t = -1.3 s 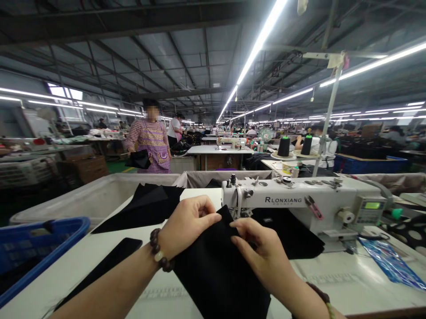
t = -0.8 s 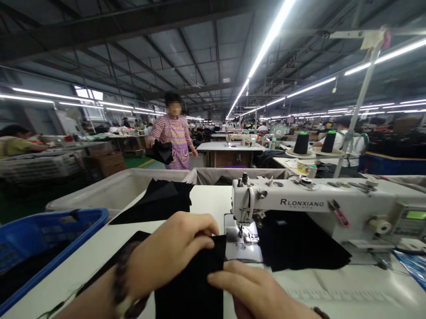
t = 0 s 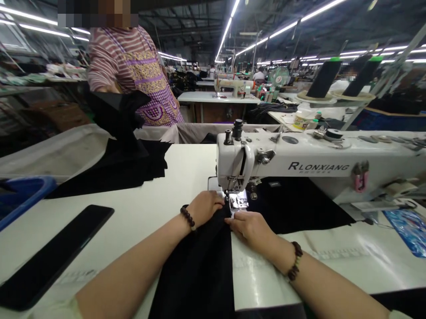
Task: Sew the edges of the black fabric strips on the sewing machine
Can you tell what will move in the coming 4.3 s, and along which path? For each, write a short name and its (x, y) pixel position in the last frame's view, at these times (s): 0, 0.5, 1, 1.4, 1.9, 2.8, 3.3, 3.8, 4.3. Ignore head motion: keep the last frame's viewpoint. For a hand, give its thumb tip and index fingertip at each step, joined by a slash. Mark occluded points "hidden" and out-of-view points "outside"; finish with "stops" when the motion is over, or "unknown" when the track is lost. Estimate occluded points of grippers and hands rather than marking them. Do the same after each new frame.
black fabric piece: (200, 270) (206, 267) (206, 255) (205, 244) (206, 241) (209, 269) (207, 272) (204, 284) (207, 278)
bundle of black fabric pieces: (118, 113) (118, 113) (118, 113) (118, 113) (160, 159) (104, 193) stops
left hand: (222, 204)/(226, 208) (224, 200)/(227, 204) (225, 200)/(228, 204) (200, 184)/(202, 178) (158, 163)/(166, 151) outside/(209, 303) outside outside outside
right hand: (230, 223)/(227, 225) (232, 218)/(228, 219) (232, 217)/(227, 217) (233, 217)/(224, 216) (233, 217)/(224, 215) outside outside outside outside

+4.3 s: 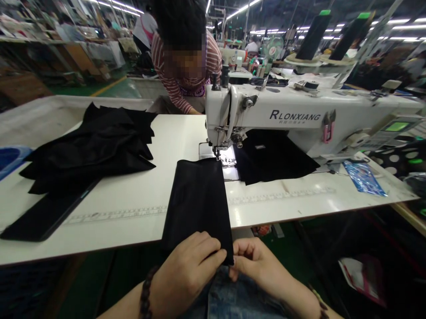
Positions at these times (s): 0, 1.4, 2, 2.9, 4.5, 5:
black fabric piece: (198, 206) (202, 202) (197, 191) (196, 153) (194, 132) (187, 124)
left hand: (222, 259)/(229, 257) (225, 261)/(228, 260) (225, 248)/(223, 256) (217, 188)/(215, 191) (207, 169)/(215, 164) (200, 162)/(200, 148)
right hand: (225, 262)/(233, 267) (241, 269)/(233, 260) (237, 241)/(242, 262) (222, 187)/(229, 192) (218, 163)/(216, 167) unknown

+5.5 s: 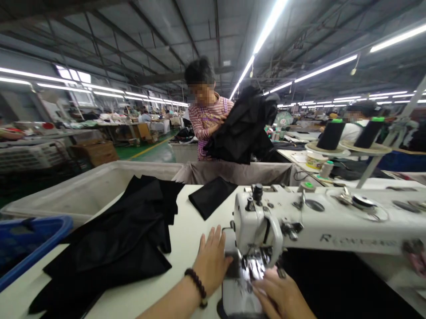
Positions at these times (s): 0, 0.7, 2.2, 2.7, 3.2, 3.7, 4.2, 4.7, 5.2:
black fabric piece: (346, 285) (331, 276) hidden hidden hidden hidden hidden hidden outside
left hand: (222, 255)/(223, 234) (229, 305)/(235, 305) unknown
right hand: (260, 280)/(252, 289) (310, 306)/(299, 302) unknown

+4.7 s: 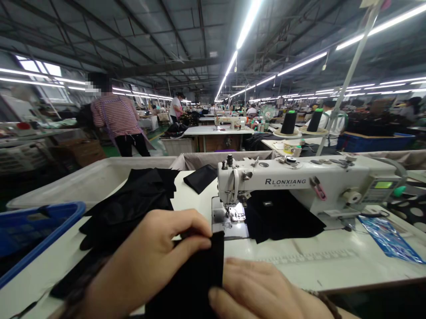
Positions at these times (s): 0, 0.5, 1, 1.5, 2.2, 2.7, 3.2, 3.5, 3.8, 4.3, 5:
black fabric piece: (193, 284) (214, 272) (214, 270) (215, 268) (216, 253) (216, 260) (216, 260) (216, 259) (215, 257) (213, 241) (210, 211)
left hand: (205, 239)/(205, 247) (227, 218)/(228, 221) (224, 216)/(228, 219) (224, 215)/(227, 219) outside/(232, 289) (238, 318)/outside outside outside outside (233, 293)/(230, 308) (228, 245)/(228, 249)

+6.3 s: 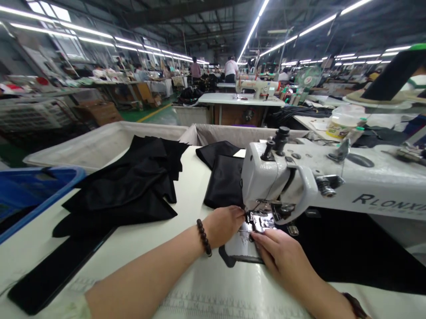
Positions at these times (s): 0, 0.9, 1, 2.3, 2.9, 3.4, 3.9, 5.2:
black fabric piece: (359, 250) (359, 250) (359, 250) (335, 247) outside hidden hidden hidden
left hand: (241, 222)/(245, 219) (227, 199)/(227, 182) (226, 198)/(229, 184) (239, 288)/(246, 287) outside unknown
right hand: (260, 241)/(251, 237) (267, 239)/(258, 233) (282, 236)/(281, 239) (349, 240)/(345, 253) unknown

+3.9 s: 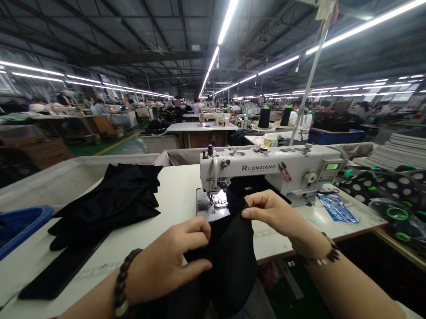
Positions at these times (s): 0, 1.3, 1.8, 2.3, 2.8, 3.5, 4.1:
black fabric piece: (230, 257) (201, 244) (177, 248) (199, 252) (199, 246) (198, 247) (199, 236)
left hand: (211, 260)/(206, 259) (198, 205)/(192, 215) (181, 225)/(188, 234) (207, 207)/(211, 208) (208, 204)/(211, 206) (208, 204)/(210, 206) (193, 277)/(207, 269)

